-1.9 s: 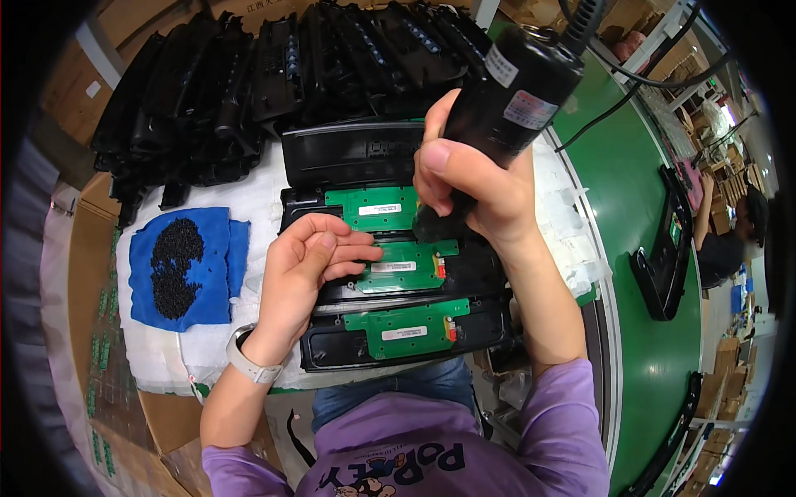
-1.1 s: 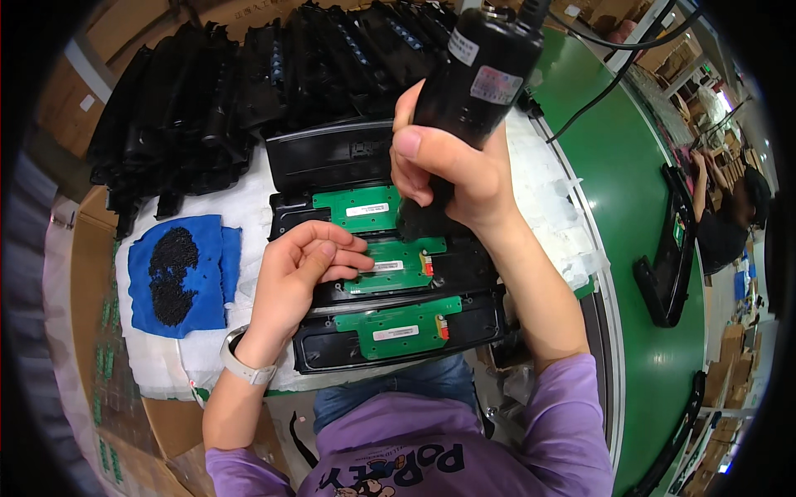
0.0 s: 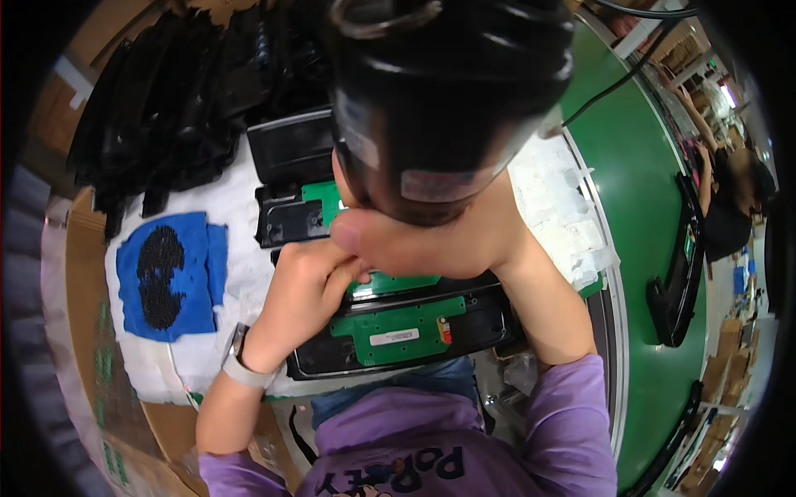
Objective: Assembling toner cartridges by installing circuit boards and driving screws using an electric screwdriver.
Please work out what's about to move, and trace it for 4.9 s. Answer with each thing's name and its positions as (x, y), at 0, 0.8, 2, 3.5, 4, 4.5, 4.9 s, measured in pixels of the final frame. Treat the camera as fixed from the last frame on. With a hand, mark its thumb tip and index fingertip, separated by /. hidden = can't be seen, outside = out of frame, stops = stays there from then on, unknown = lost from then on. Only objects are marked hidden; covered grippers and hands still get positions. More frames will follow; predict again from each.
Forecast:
black electric screwdriver: (429, 137) (491, 96) (446, 106) (493, 116) (501, 155) (488, 149) (407, 92)
left hand: (363, 260)/(369, 255) (330, 261)/(337, 250) (320, 290)/(327, 268) (322, 263)/(330, 248) (324, 252)/(332, 255) (325, 243)/(339, 251) (247, 228)/(243, 207)
right hand: (345, 223)/(358, 172) (423, 104)/(416, 102) (484, 76)/(428, 70) (528, 111)/(480, 69) (630, 120)/(546, 52) (584, 96)/(497, 38) (342, 127)/(345, 100)

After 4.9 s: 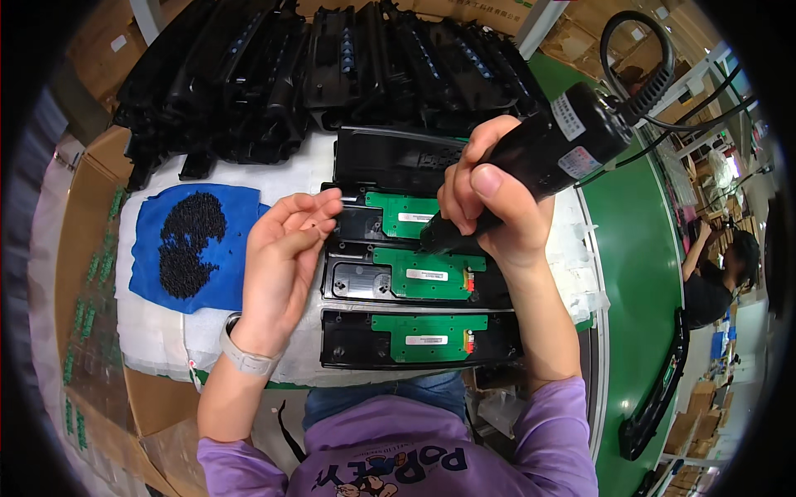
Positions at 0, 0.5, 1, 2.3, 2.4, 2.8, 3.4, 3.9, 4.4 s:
black electric screwdriver: (529, 164) (497, 144) (570, 196) (565, 220) (566, 220) (554, 199) (535, 192) (507, 193) (590, 228)
left hand: (315, 220)/(317, 199) (359, 226)/(370, 218) (378, 245)/(383, 243) (391, 269)/(393, 268) (391, 263)/(394, 265) (276, 213)/(260, 188) (189, 222)/(185, 226) (189, 212)/(183, 218) (383, 262)/(380, 263)
right hand: (479, 173)/(473, 148) (429, 173)/(441, 164) (584, 176)/(559, 150) (611, 192)/(587, 164) (612, 195)/(588, 166) (486, 212)/(482, 181) (445, 215)/(462, 186) (421, 235)/(439, 205) (636, 210)/(612, 175)

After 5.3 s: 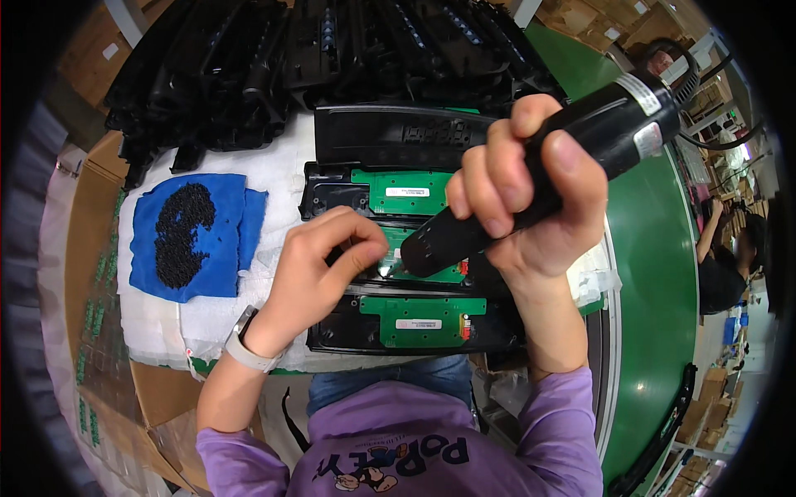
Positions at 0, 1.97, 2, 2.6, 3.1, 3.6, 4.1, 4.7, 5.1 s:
black electric screwdriver: (553, 171) (479, 209) (487, 194) (560, 183) (556, 189) (577, 164) (553, 180) (527, 206) (590, 192)
left hand: (380, 252)/(376, 249) (366, 237)/(375, 230) (366, 237)/(374, 231) (366, 252)/(374, 240) (371, 262)/(372, 246) (300, 221)/(288, 194) (180, 224)/(175, 227) (182, 227)/(176, 230) (211, 211)/(209, 212)
right hand: (562, 136)/(527, 135) (365, 264)/(378, 213) (373, 258)/(385, 204) (620, 139)/(586, 113) (598, 145)/(561, 127) (519, 179)/(490, 152) (459, 229)/(465, 187) (418, 291)/(437, 240) (487, 252)/(479, 193)

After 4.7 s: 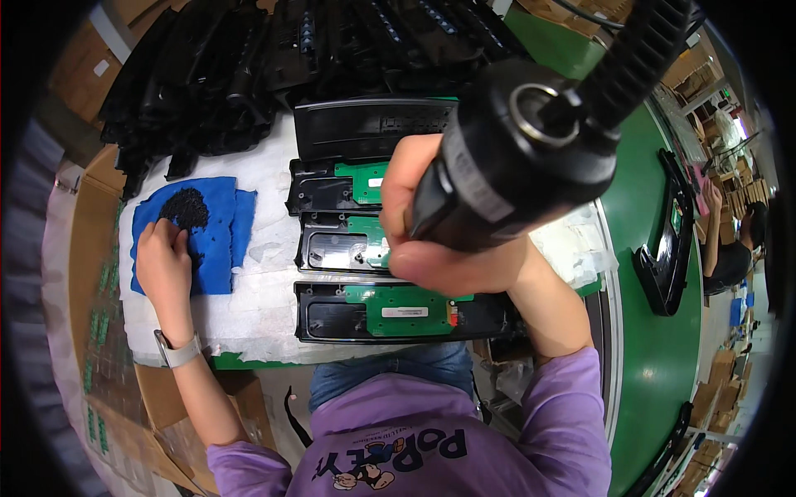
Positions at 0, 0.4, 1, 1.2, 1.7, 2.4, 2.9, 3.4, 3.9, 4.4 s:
black electric screwdriver: (491, 176) (551, 152) (593, 170) (584, 166) (567, 162) (557, 153) (564, 143) (576, 163) (567, 191) (574, 177)
small black screw: hidden hidden (395, 231) (388, 231) (390, 239) (380, 241) (399, 251) hidden hidden hidden
left hand: (177, 232)/(171, 236) (203, 214)/(201, 215) (385, 239)/(391, 228) (381, 238)/(389, 222) (378, 247)/(389, 227) (373, 246)/(377, 228) (356, 211)/(363, 202) (354, 209)/(358, 209) (365, 218)/(365, 210) (358, 218)/(365, 210)
right hand: (387, 268)/(404, 218) (446, 221)/(438, 166) (670, 162)/(623, 109) (665, 156)/(615, 106) (634, 158)/(570, 106) (587, 118)/(537, 86) (569, 121)/(512, 96) (514, 210)/(504, 175) (466, 242)/(483, 200) (511, 203)/(503, 166)

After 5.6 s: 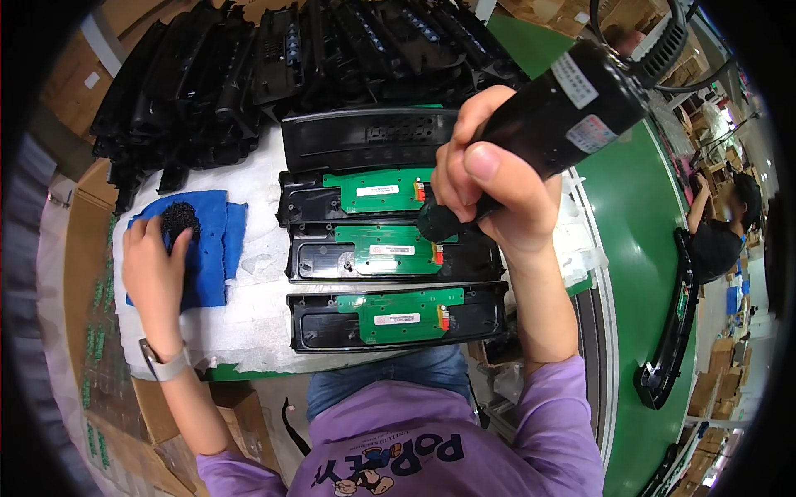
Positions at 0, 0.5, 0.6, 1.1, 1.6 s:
black electric screwdriver: (532, 139) (514, 130) (503, 130) (530, 159) (547, 180)
left hand: (181, 229)/(160, 217) (161, 238)/(155, 246) (159, 234)/(155, 241) (296, 232)/(292, 219) (360, 265)/(364, 247)
right hand: (474, 152)/(462, 127) (434, 160)/(442, 144) (415, 171)/(431, 152) (463, 186)/(454, 154) (589, 136)/(556, 114)

